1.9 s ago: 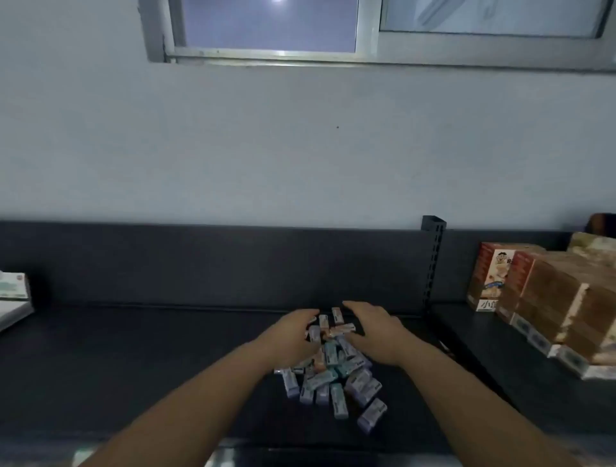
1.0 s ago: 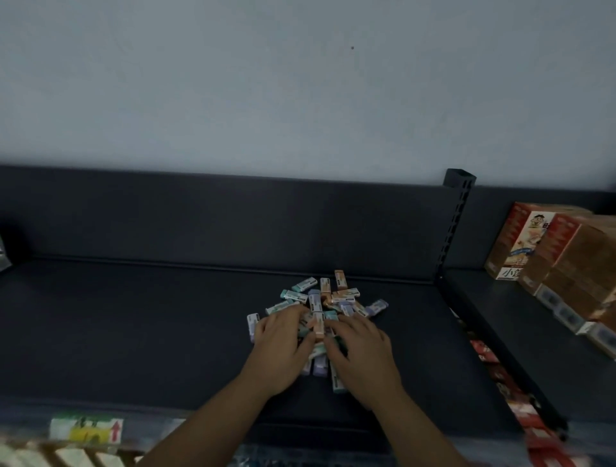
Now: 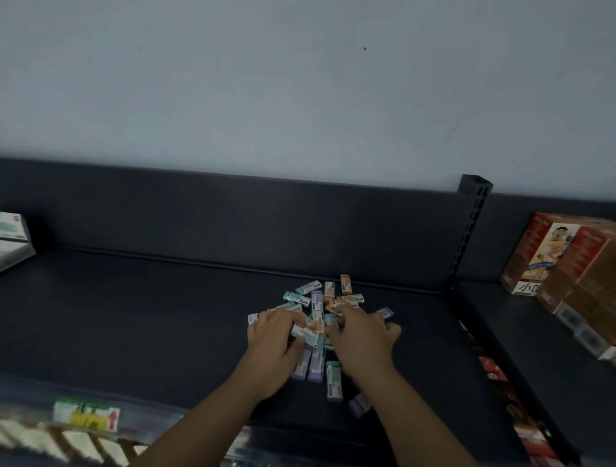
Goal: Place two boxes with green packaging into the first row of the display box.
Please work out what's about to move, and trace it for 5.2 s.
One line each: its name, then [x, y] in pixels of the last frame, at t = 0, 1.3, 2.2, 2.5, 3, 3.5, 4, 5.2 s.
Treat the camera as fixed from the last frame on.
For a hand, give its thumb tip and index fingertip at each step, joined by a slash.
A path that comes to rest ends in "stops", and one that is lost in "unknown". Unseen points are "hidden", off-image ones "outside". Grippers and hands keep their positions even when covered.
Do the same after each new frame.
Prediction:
small green and white box: [306, 334] [180, 307] [16, 279] outside outside outside outside hidden
small green and white box: [331, 321] [218, 303] [60, 270] [5, 259] outside outside outside outside
left hand: [299, 338]/[310, 328] [173, 316]/[181, 299] [11, 287]/[16, 271] outside outside outside/[2, 253] outside/[4, 245] outside
right hand: [327, 318]/[332, 306] [211, 316]/[206, 300] [53, 281]/[44, 267] outside outside outside/[4, 253] [5, 252]/[9, 254] outside

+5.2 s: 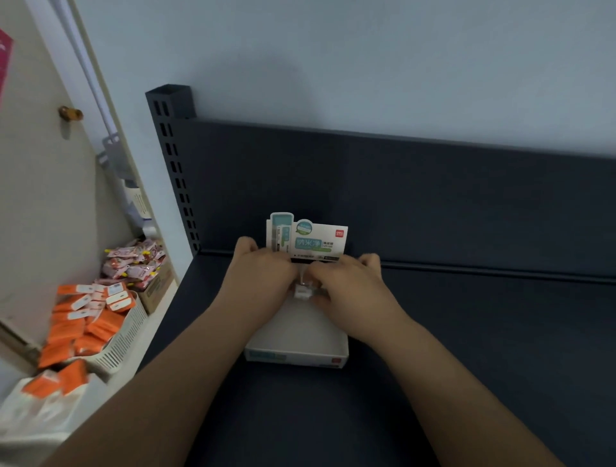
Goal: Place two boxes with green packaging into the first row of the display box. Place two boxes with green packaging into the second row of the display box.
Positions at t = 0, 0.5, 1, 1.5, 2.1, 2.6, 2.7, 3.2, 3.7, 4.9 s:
small green and white box: [303, 291] [308, 284] [309, 280] [311, 284] [308, 280] [315, 281] stops
left hand: [287, 271]/[292, 276] [286, 276]/[302, 276] [288, 278]/[298, 278] [294, 278]/[288, 285] [294, 281]/[284, 288] [281, 263]/[279, 260] [287, 267]/[282, 260] [384, 306]/[378, 277] outside/[603, 330] outside
right hand: [312, 289]/[305, 279] [325, 279]/[323, 275] [325, 275]/[317, 265] [327, 278]/[322, 274] [317, 282]/[312, 284] [339, 282]/[335, 261] [346, 286]/[342, 261] [432, 314]/[426, 277] outside outside

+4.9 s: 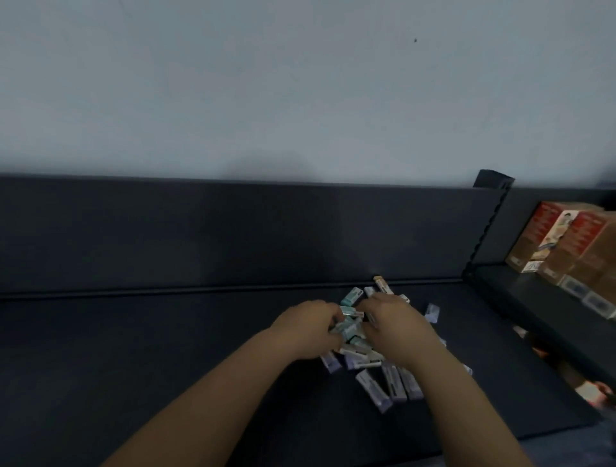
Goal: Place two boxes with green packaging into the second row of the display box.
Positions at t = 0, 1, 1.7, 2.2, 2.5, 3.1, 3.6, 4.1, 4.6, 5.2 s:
small green and white box: [341, 326] [272, 305] outside outside outside outside outside outside outside outside
small green and white box: [360, 325] [303, 311] [19, 322] outside outside outside outside outside stops
left hand: [344, 340]/[342, 320] [270, 319]/[275, 301] outside outside outside outside outside outside outside outside
right hand: [364, 322]/[357, 308] [296, 311]/[292, 288] [21, 326]/[26, 305] outside outside outside outside outside outside outside

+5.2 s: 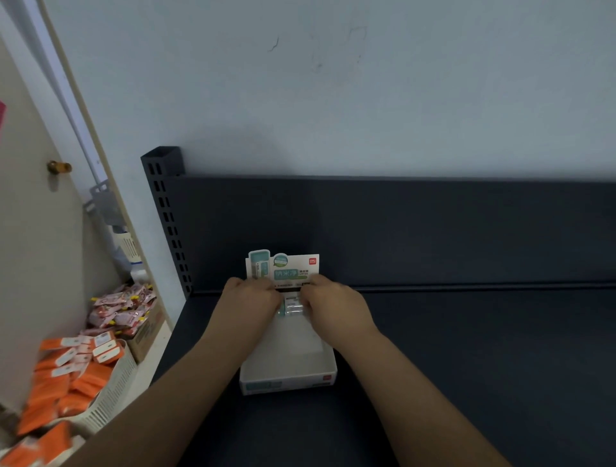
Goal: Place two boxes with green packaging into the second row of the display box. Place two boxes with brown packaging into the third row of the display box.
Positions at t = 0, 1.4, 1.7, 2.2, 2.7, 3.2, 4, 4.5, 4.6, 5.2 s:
small green and white box: [282, 309] [261, 311] stops
small brown and white box: hidden hidden hidden hidden hidden hidden outside outside [539, 337] [468, 371]
small brown and white box: hidden hidden hidden hidden hidden hidden outside outside [570, 351] [494, 367]
left hand: [273, 301]/[275, 302] [437, 330]/[430, 309] [555, 356]/[537, 331] outside outside outside outside [584, 326]/[594, 319] [518, 348]/[526, 342] [471, 375]/[462, 359]
right hand: [309, 299]/[305, 300] [461, 330]/[458, 309] [577, 353]/[562, 328] outside outside outside outside outside [584, 353]/[588, 345] [501, 370]/[480, 355]

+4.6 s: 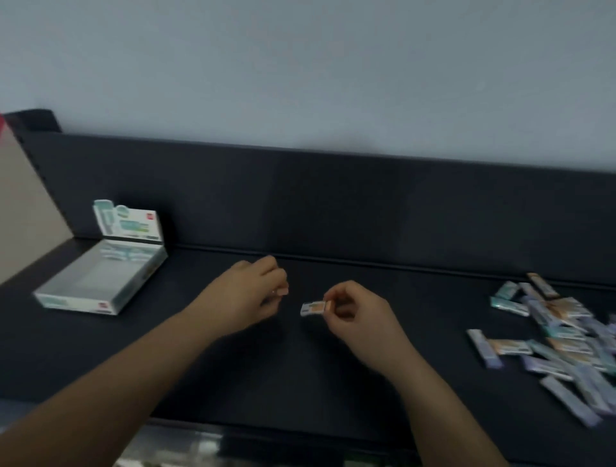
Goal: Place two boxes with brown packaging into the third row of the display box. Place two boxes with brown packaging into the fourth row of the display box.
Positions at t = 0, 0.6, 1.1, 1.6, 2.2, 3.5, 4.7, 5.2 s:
small brown and white box: [282, 291] [226, 316] [100, 258] [92, 259] [108, 264] stops
small brown and white box: [316, 308] [263, 318] [150, 273] [112, 260] [127, 266] [135, 266] stops
small brown and white box: [510, 347] [510, 347] hidden hidden hidden hidden [510, 347] [494, 341]
left hand: [277, 302]/[281, 296] [231, 319]/[239, 308] [106, 261]/[115, 250] [97, 258]/[110, 252] [102, 259]/[100, 262] [109, 244]/[119, 239] [517, 346]/[513, 339] [502, 350]/[508, 329]
right hand: [325, 311]/[323, 303] [257, 319]/[255, 307] [142, 281]/[143, 260] [104, 264]/[108, 243] [131, 265]/[126, 267] [142, 255]/[147, 251] [590, 359]/[557, 334] [571, 345]/[548, 337]

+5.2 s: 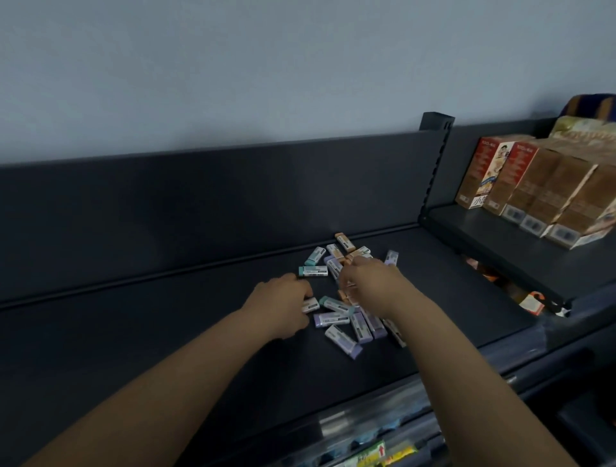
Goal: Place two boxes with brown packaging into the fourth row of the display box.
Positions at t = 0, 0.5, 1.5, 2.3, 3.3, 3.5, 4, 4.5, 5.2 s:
small brown and white box: [309, 305] [301, 289] outside outside outside outside outside outside outside
small brown and white box: [346, 294] [334, 283] outside outside outside outside outside outside outside
left hand: [305, 314]/[313, 291] [298, 303]/[306, 275] outside outside outside outside outside outside outside
right hand: [357, 289]/[343, 288] [335, 285]/[327, 285] outside outside outside outside outside outside outside

